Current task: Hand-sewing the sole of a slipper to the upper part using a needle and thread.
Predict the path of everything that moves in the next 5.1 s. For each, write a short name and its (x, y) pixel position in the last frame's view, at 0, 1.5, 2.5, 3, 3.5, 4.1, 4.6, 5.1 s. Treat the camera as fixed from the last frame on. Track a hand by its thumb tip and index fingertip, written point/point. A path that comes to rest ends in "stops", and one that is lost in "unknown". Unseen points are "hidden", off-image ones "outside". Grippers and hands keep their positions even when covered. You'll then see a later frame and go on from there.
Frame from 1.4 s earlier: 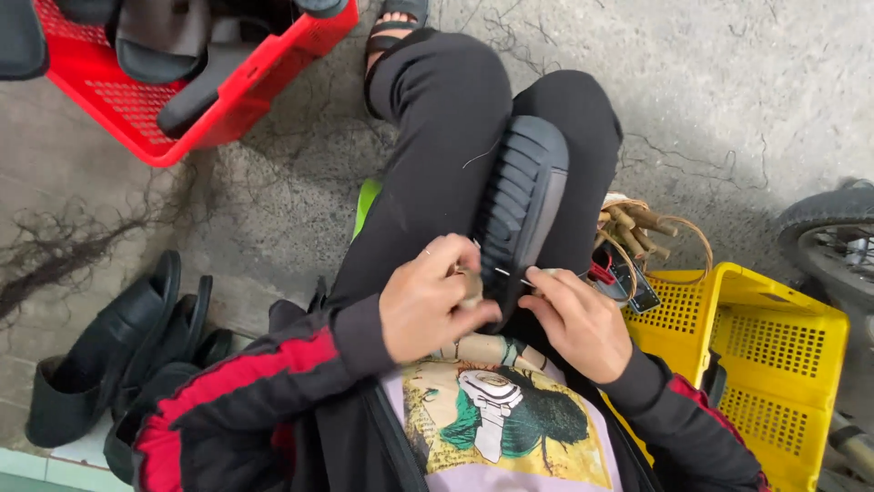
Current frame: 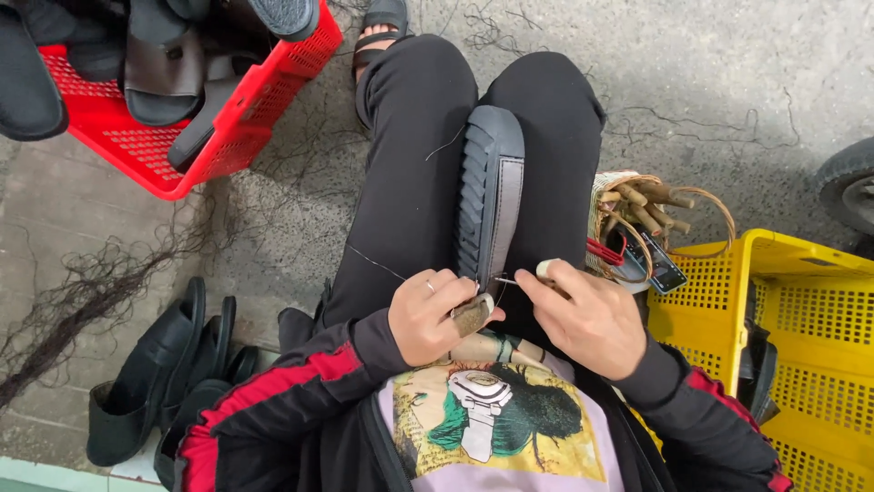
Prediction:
black slipper with ribbed sole: (489, 208) (494, 215) (501, 217) (506, 202) (500, 212) (499, 215) (504, 223) (498, 224)
wooden-handled sewing awl: (544, 284) (545, 276) (549, 276) (563, 277) (559, 278) (553, 287) (527, 276) (527, 277)
black sewing thread: (389, 271) (394, 215) (482, 269) (392, 262) (387, 269) (383, 272) (470, 276) (480, 264)
left hand: (503, 308)/(488, 304) (492, 288)/(475, 211) (482, 280)/(480, 256) (522, 296)/(508, 250) (514, 295)/(501, 249) (517, 309)/(500, 250) (481, 301)/(458, 279) (471, 273)/(466, 247)
right hand: (539, 288)/(514, 273) (548, 279)/(507, 260) (539, 288)/(517, 267) (560, 290)/(519, 264) (560, 288)/(516, 266) (562, 292)/(514, 263) (518, 287)/(515, 266) (514, 284)/(513, 256)

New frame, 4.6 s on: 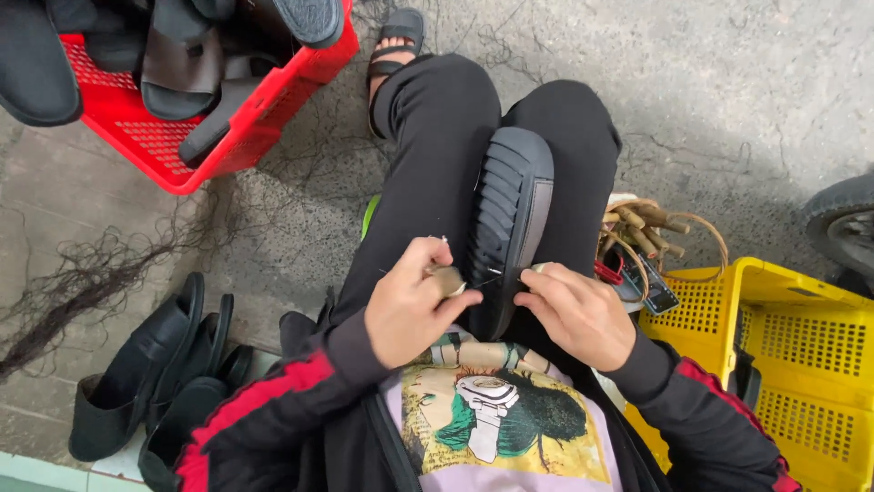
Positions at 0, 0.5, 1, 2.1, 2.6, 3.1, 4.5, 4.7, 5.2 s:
wooden-handled sewing awl: (530, 282) (530, 283) (536, 283) (520, 276) (520, 278) (569, 297) (639, 351) (644, 305) (593, 281)
black sewing thread: (475, 280) (482, 270) (487, 273) (476, 263) (479, 273) (392, 284) (545, 294) (521, 274) (539, 274)
left hand: (485, 304)/(463, 283) (474, 279)/(470, 253) (474, 279)/(467, 244) (461, 262)/(460, 238) (468, 268)/(455, 229) (493, 284)/(493, 259) (490, 293)/(491, 254) (430, 255)/(424, 244) (450, 259)/(441, 249)
right hand: (521, 292)/(519, 271) (517, 290)/(518, 261) (523, 287)/(516, 265) (504, 284)/(507, 264) (505, 285)/(508, 264) (586, 304)/(550, 271) (610, 356)/(596, 337) (603, 301)/(627, 259) (576, 264)/(574, 258)

